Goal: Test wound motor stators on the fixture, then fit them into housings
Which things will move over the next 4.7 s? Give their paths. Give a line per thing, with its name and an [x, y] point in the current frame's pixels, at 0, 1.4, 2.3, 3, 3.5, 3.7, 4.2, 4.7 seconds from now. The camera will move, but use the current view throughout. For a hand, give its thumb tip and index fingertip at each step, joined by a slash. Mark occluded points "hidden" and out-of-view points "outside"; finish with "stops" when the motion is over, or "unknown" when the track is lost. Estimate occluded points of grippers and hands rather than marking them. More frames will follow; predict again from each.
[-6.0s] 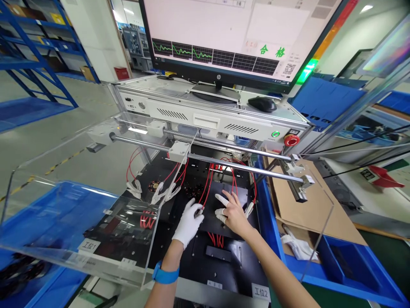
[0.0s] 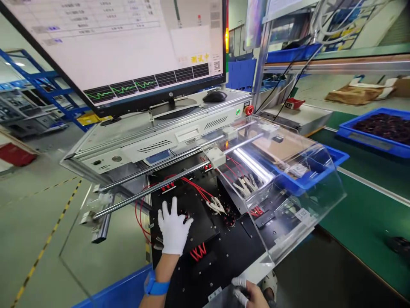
white test clip with red leads: [213, 207] [204, 211] [194, 220] [183, 222] [176, 223] [176, 223] [176, 223] hidden
white test clip with red leads: [218, 204] hidden hidden hidden [204, 210] [204, 209] [200, 212] [198, 213]
left hand: [191, 216]/[187, 217] [184, 232]/[188, 229] [191, 232]/[193, 228] [191, 231]/[193, 228] [191, 230]/[193, 228] [190, 230]/[193, 228] [162, 248]/[153, 244] unknown
right hand: [233, 296]/[229, 291] [206, 208]/[211, 192] [200, 214]/[204, 201] [190, 204]/[193, 205] [198, 197]/[198, 200] [200, 196]/[200, 198] [196, 203]/[202, 194] [179, 234]/[176, 237]

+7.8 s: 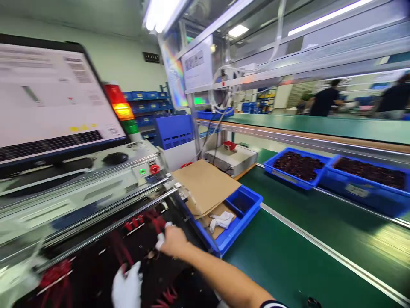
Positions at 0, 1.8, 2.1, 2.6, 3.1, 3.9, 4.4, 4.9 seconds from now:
white test clip with red leads: [125, 274] hidden hidden hidden [127, 306] [127, 306] [127, 306] hidden
white test clip with red leads: [160, 242] [179, 224] [179, 224] [175, 220] [151, 239] [140, 246] [131, 250] [121, 255]
white test clip with red leads: [168, 228] [187, 230] [187, 230] hidden hidden hidden hidden [179, 222]
left hand: [140, 260]/[130, 262] [144, 274]/[151, 258] [151, 267]/[154, 260] [156, 269]/[159, 263] stops
right hand: [162, 245]/[167, 234] [208, 277]/[202, 275] [158, 254]/[164, 257] [177, 228]/[175, 212] [152, 230]/[157, 227] [149, 237]/[157, 233] [155, 232]/[160, 226] [175, 227]/[176, 217]

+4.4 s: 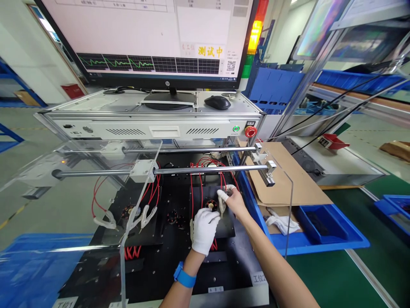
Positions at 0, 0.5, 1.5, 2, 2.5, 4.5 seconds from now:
white test clip with red leads: [192, 228] hidden hidden hidden [186, 219] [185, 222]
white test clip with red leads: hidden [240, 193] [234, 190] [233, 201] [234, 205] [234, 205]
left hand: [217, 217]/[220, 215] [217, 218]/[220, 216] [217, 217]/[219, 215] [202, 227]/[192, 213] [184, 211]/[181, 205] [97, 208]/[84, 201]
right hand: [223, 189]/[225, 186] [236, 195]/[237, 185] [232, 183]/[234, 179] [234, 192]/[242, 184] [206, 218]/[203, 219] [147, 237]/[151, 222]

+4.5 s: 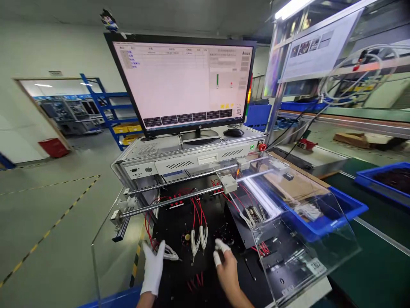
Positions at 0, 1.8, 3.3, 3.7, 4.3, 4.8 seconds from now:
white test clip with red leads: [195, 242] [197, 228] hidden [219, 233] stops
white test clip with red leads: [204, 238] [206, 218] hidden [225, 230] stops
right hand: [218, 253]/[214, 239] [194, 234]/[203, 221] outside [236, 283]/[235, 278] [189, 248]/[189, 258] [212, 233]/[213, 228]

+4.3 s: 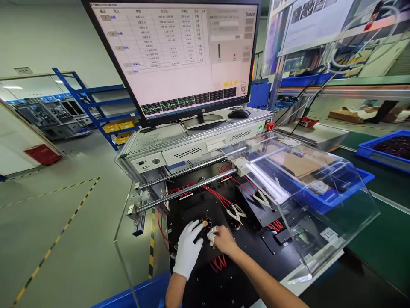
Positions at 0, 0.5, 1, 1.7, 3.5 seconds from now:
white test clip with red leads: [233, 216] [231, 215] [224, 212] [216, 219] [213, 217]
white test clip with red leads: [239, 211] [239, 211] [239, 211] [239, 211] [227, 214]
left hand: [198, 236]/[202, 223] [205, 238]/[207, 233] [218, 235]/[217, 233] [216, 236]/[217, 233] [212, 237]/[214, 233]
right hand: [208, 232]/[210, 240] [228, 215]/[228, 211] [216, 205]/[218, 195] [210, 207]/[212, 202] [224, 204]/[222, 204]

